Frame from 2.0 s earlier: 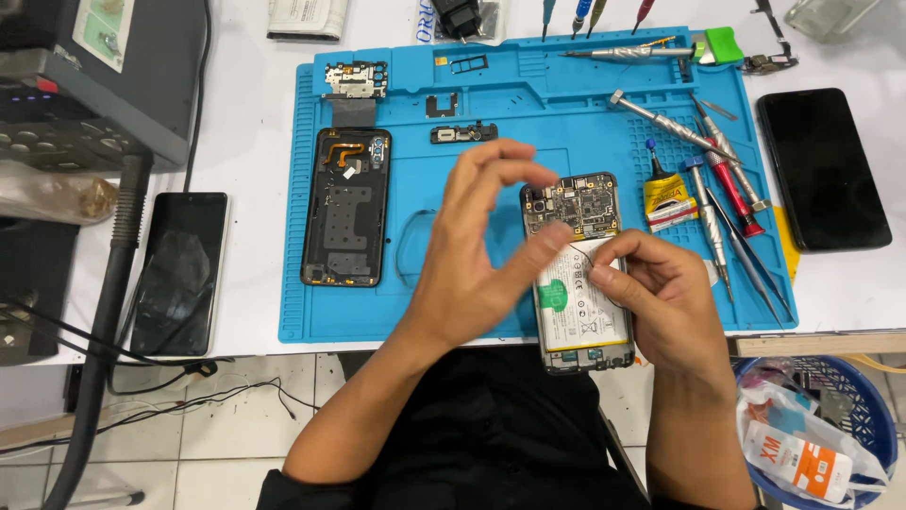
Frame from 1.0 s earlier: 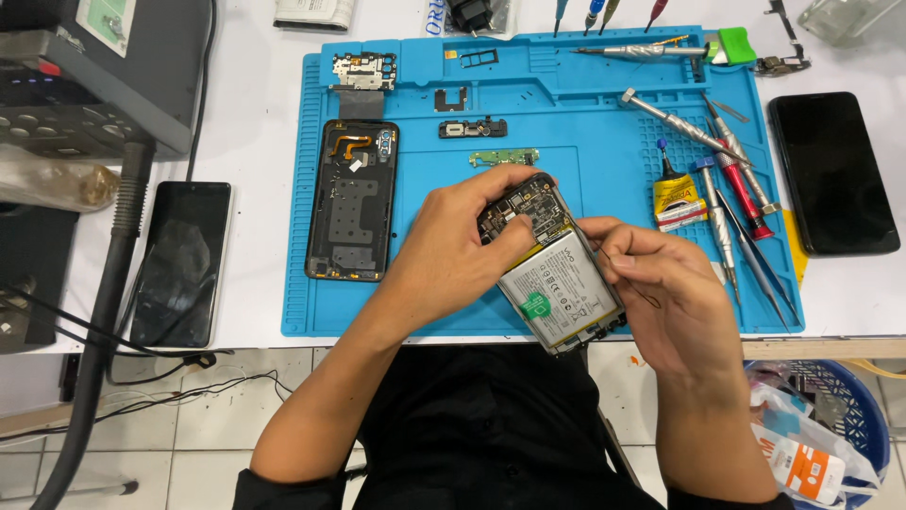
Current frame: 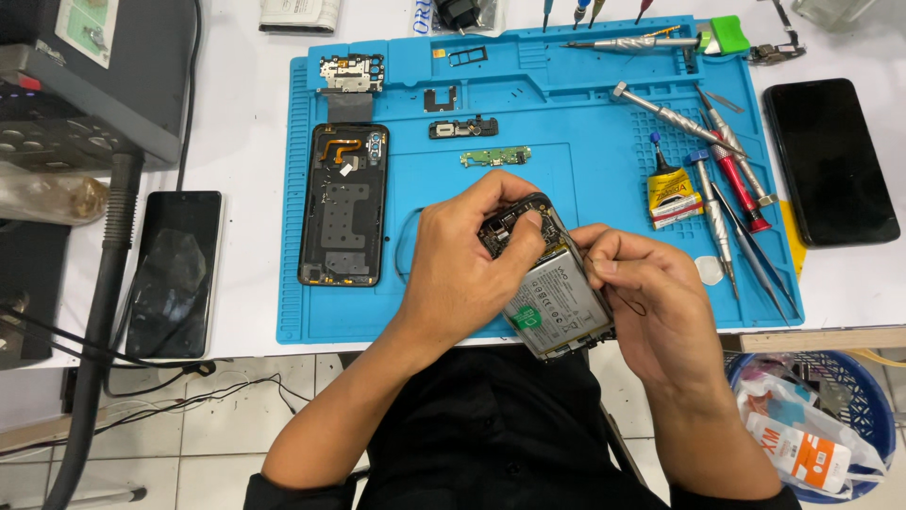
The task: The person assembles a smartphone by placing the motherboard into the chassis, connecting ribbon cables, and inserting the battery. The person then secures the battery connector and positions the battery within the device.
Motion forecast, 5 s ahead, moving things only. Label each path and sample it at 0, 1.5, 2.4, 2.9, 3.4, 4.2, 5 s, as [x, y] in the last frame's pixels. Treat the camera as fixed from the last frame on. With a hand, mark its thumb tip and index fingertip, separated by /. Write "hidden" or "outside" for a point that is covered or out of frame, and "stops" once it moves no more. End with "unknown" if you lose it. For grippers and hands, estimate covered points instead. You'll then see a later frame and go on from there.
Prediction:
right hand: [605, 272]/[601, 289] [590, 269]/[584, 279] [585, 272]/[581, 286] [588, 275]/[583, 290] [588, 275]/[583, 290] [590, 277]/[584, 292] [597, 275]/[590, 289]

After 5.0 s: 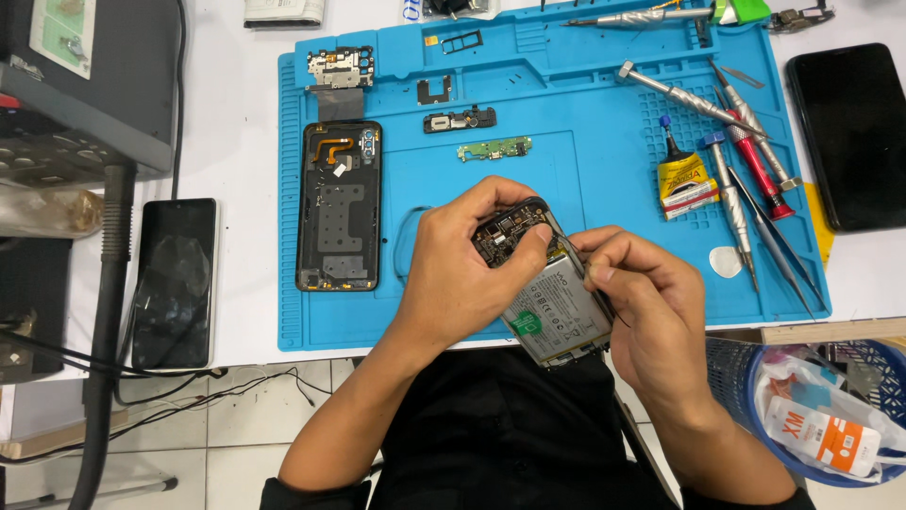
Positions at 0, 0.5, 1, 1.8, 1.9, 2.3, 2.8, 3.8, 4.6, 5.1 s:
open smartphone chassis with battery and motherboard: [542, 283] [545, 284] [544, 284] [599, 262] [613, 263] [623, 271] [634, 267] [617, 269] [596, 301] [600, 302]
left hand: [542, 229]/[538, 218] [561, 234]/[540, 218] [557, 235]/[533, 221] [509, 261]/[509, 259] [522, 282]/[521, 280] [543, 303]/[533, 307] [531, 310]/[541, 301] [523, 324]/[523, 327] [516, 309]/[527, 300] [526, 319]/[537, 299]
right hand: [603, 275]/[595, 291] [596, 274]/[592, 287] [582, 271]/[593, 290] [651, 243]/[667, 220] [670, 228]/[687, 204] [676, 219]/[687, 225] [681, 208]/[687, 185] [644, 205]/[660, 223] [612, 238]/[619, 232] [622, 241]/[626, 237]

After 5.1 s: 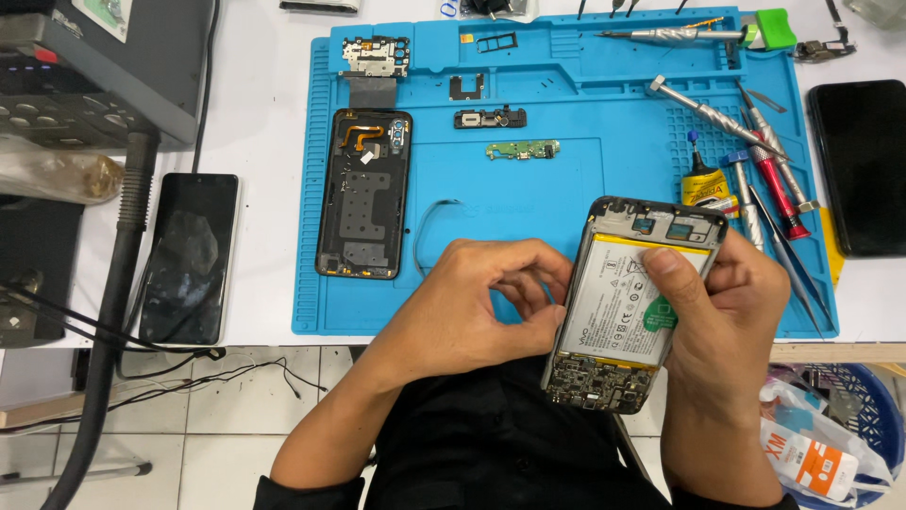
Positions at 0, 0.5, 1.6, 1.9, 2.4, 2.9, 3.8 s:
open smartphone chassis with battery and motherboard: [633, 305] [631, 304] [620, 327] [616, 328] [612, 333] [594, 329] [508, 310]
left hand: [563, 316]/[576, 297] [562, 322]/[572, 297] [556, 296]/[525, 326] [551, 290]/[547, 314] [549, 285]/[547, 299] [576, 304]/[569, 284] [498, 267]/[503, 263]
right hand: [655, 247]/[657, 245] [652, 245]/[655, 249] [632, 274]/[638, 273] [627, 281]/[632, 276] [620, 287]/[624, 274] [606, 274]/[604, 262] [538, 168]/[526, 147]

